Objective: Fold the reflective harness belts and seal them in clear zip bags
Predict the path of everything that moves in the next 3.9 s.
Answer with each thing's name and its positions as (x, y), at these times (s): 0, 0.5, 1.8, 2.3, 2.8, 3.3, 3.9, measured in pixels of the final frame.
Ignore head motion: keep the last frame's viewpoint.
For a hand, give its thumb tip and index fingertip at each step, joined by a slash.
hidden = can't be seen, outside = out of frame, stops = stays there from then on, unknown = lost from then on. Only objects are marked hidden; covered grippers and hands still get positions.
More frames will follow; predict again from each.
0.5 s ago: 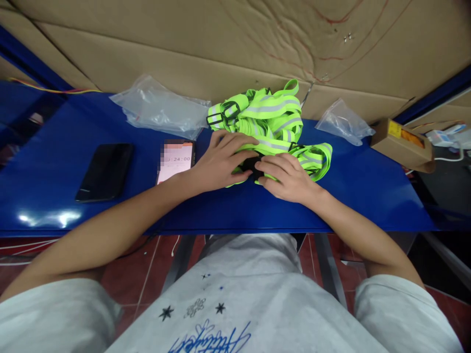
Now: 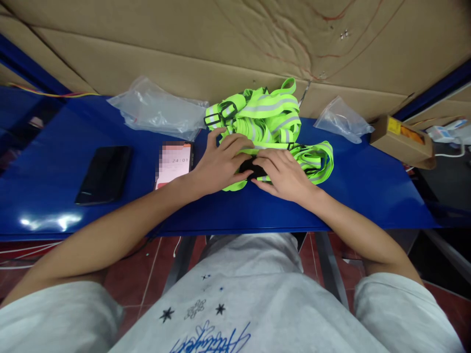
neon green reflective harness belt: (283, 160) (282, 160) (279, 153) (271, 156) (276, 152) (280, 144) (285, 135)
left hand: (251, 169)/(250, 162) (252, 168)/(250, 161) outside unknown
right hand: (253, 181)/(252, 164) (261, 173)/(260, 150) unknown

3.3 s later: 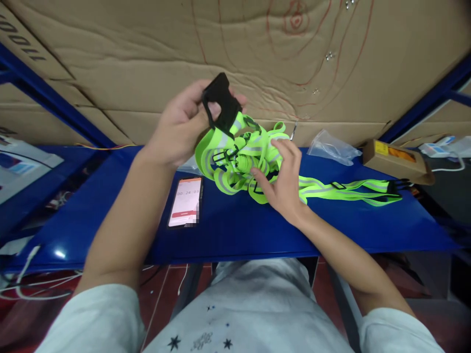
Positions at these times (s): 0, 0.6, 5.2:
neon green reflective harness belt: (269, 176) (272, 169) (264, 194)
left hand: (226, 111)/(233, 96) (207, 98)/(221, 88) unknown
right hand: (253, 170)/(265, 142) (276, 159)/(276, 172) (335, 143)/(330, 120)

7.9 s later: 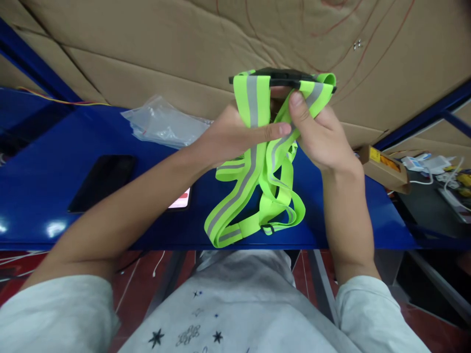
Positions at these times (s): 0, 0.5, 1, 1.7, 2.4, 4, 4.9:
neon green reflective harness belt: (265, 157) (259, 172) (265, 168) (265, 171) (267, 172) (270, 167) (280, 152)
left hand: (291, 130)/(293, 97) (294, 147)/(287, 137) (291, 176)/(294, 161) (298, 163)/(302, 165) (280, 181)/(292, 160) (286, 180)/(290, 179) (290, 189)/(292, 184)
right hand: (284, 94)/(260, 100) (272, 132)/(267, 101) (278, 106)/(288, 116) (266, 125)/(267, 141) (274, 114)/(273, 126) (258, 163)/(255, 127) (272, 122)/(282, 145)

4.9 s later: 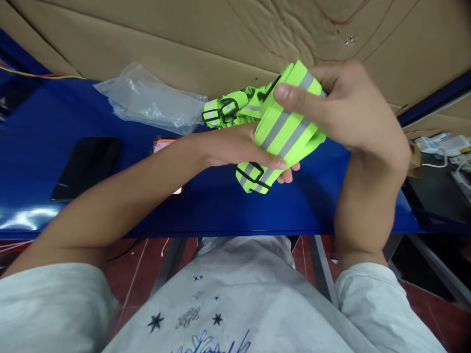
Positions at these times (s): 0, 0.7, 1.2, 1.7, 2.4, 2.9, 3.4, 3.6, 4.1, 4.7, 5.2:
neon green reflective harness belt: (283, 127) (278, 126) (275, 156) (300, 139) (293, 144) (280, 137) (283, 136) (292, 133) (294, 122) (280, 110) (287, 95)
clear zip bag: hidden hidden (350, 128) (350, 128) (350, 128) (350, 128) (350, 128) (350, 128) (350, 128) (352, 127) (324, 117)
left hand: (293, 174)/(296, 168) (294, 166)/(293, 153) (288, 175)/(293, 167) (278, 180)/(275, 178) (279, 165)/(260, 164) (282, 152)/(267, 152) (274, 154)/(265, 159) (283, 146)/(264, 158) (290, 129)/(293, 130) (282, 108)/(279, 106) (284, 103)/(279, 95)
right hand: (273, 84)/(286, 119) (278, 60)/(285, 95) (265, 143)/(270, 132) (327, 95)/(308, 120) (306, 112)/(283, 133) (285, 127)/(281, 121) unknown

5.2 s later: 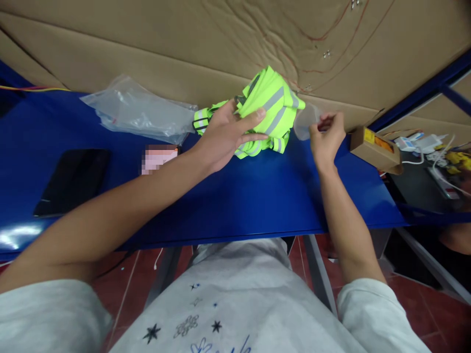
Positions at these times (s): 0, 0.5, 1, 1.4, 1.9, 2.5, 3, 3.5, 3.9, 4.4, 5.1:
neon green reflective harness belt: (271, 104) (267, 107) (278, 114) (278, 124) (277, 131) (274, 120) (281, 130) (285, 134) (277, 143) (281, 148) (276, 161)
clear zip bag: (309, 122) (300, 117) (298, 126) (293, 130) (292, 139) (310, 137) (307, 152) (308, 153) (280, 148) (283, 154) (283, 153)
left hand: (268, 112)/(263, 105) (262, 114)/(260, 113) (278, 130)/(260, 118) (281, 145)/(256, 134) (282, 149)/(259, 139) (265, 131)/(257, 125) (262, 137)/(264, 140) (268, 139)/(262, 138) (271, 150)/(270, 132) (278, 150)/(282, 128) (281, 140)/(282, 132)
right hand: (314, 123)/(322, 118) (300, 124)/(303, 121) (307, 124)/(309, 113) (300, 124)/(300, 122) (305, 130)/(299, 128) (264, 163)/(256, 140) (260, 159)/(244, 147) (255, 161)/(247, 146) (281, 157)/(297, 120) (303, 127)/(282, 125) (298, 137)/(301, 109)

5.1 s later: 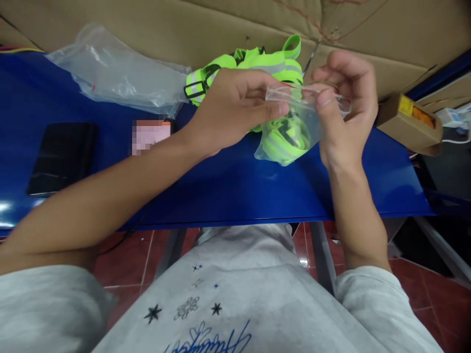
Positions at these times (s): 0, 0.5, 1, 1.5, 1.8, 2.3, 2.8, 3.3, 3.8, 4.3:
neon green reflective harness belt: (286, 135) (270, 127) (267, 124) (270, 129) (272, 135) (274, 138) (275, 144) (272, 144) (272, 150) (271, 152)
clear zip bag: (296, 123) (278, 105) (277, 107) (278, 113) (281, 117) (282, 123) (280, 133) (278, 134) (276, 139) (275, 141)
left hand: (295, 105)/(296, 92) (263, 49)/(279, 71) (260, 62)/(268, 76) (273, 71)/(279, 78) (288, 104)/(290, 88) (293, 107)/(288, 106) (295, 120)/(289, 119) (292, 104)/(281, 120) (292, 93)/(277, 126) (289, 93)/(269, 128)
right hand: (320, 98)/(327, 55) (313, 93)/(316, 107) (310, 94)/(319, 103) (301, 97)/(308, 106) (297, 104)/(304, 111) (293, 112)/(305, 120) (286, 124)/(297, 130) (291, 122)/(295, 128) (290, 121)/(298, 128) (290, 124)/(298, 133)

